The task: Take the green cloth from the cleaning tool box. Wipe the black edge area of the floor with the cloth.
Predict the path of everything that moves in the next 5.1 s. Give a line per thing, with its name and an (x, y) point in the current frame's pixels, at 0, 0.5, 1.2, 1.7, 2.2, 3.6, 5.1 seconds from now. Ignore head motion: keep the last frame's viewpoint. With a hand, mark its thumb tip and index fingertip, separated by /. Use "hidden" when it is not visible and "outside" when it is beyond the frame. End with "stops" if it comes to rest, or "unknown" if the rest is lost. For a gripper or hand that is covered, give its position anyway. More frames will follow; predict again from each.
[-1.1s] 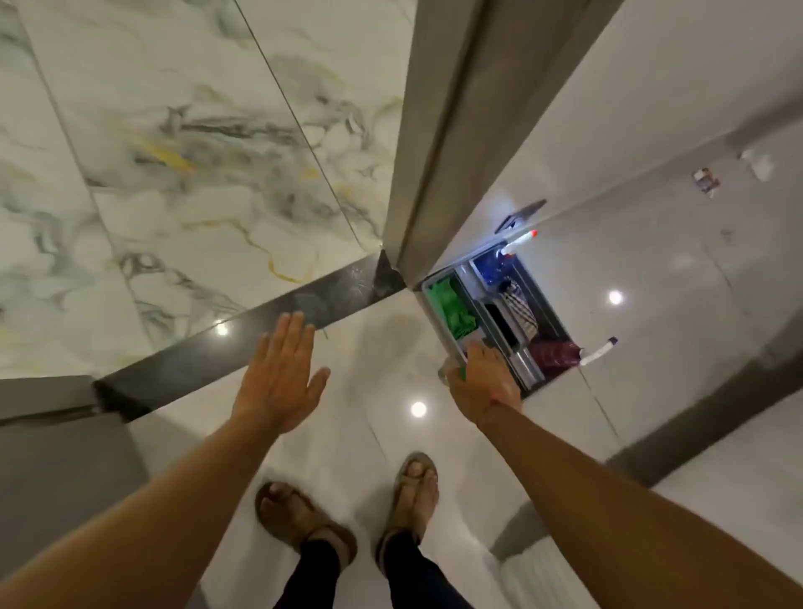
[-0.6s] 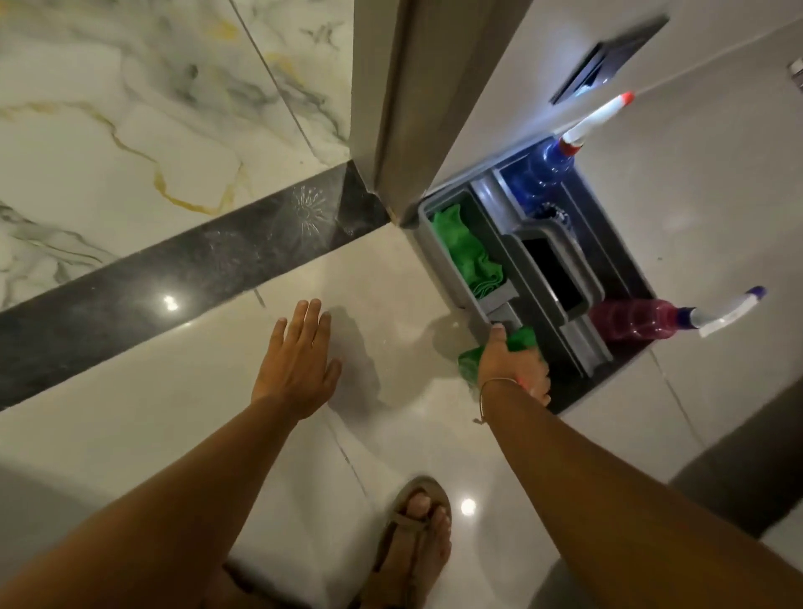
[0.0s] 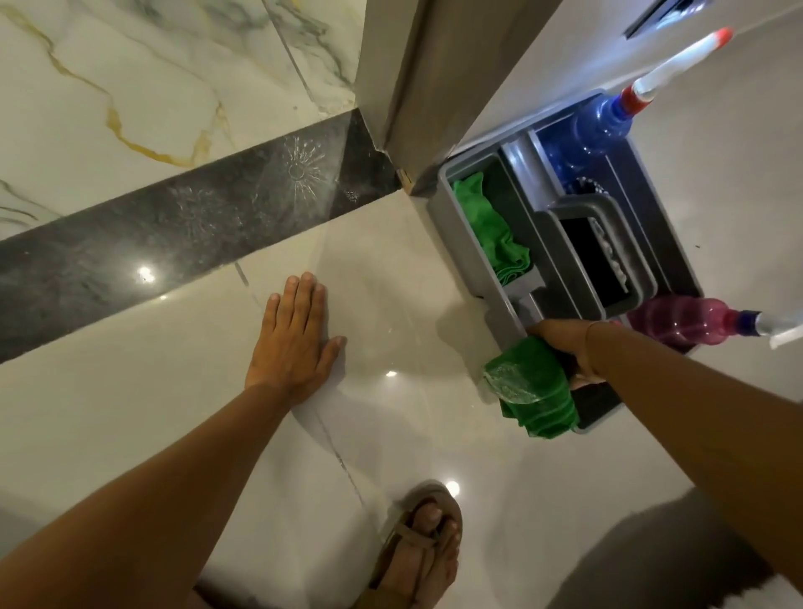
green cleaning cloth: (533, 387) (526, 341) (315, 209) (307, 214) (327, 187) outside outside
left hand: (340, 335)/(314, 283) (331, 335)/(309, 283) (260, 347)/(244, 295) (242, 361)/(226, 309) (204, 369)/(175, 324) outside outside
right hand: (520, 338)/(525, 364) (559, 309)/(556, 286) (330, 245)/(328, 199) (313, 259)/(306, 214) (318, 227)/(333, 184) (27, 361)/outside outside

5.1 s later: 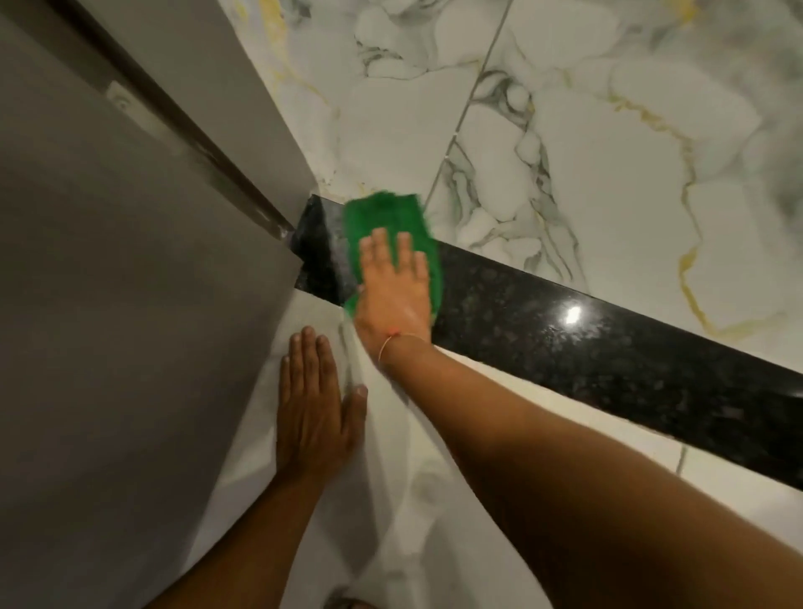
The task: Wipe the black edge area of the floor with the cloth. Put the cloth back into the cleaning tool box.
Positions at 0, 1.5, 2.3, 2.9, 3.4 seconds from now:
green cleaning cloth: (389, 249) outside outside outside outside
left hand: (356, 387)/(320, 341) (648, 517)/(645, 453) outside/(764, 581) outside/(790, 608) outside
right hand: (362, 290)/(372, 236) outside outside outside outside

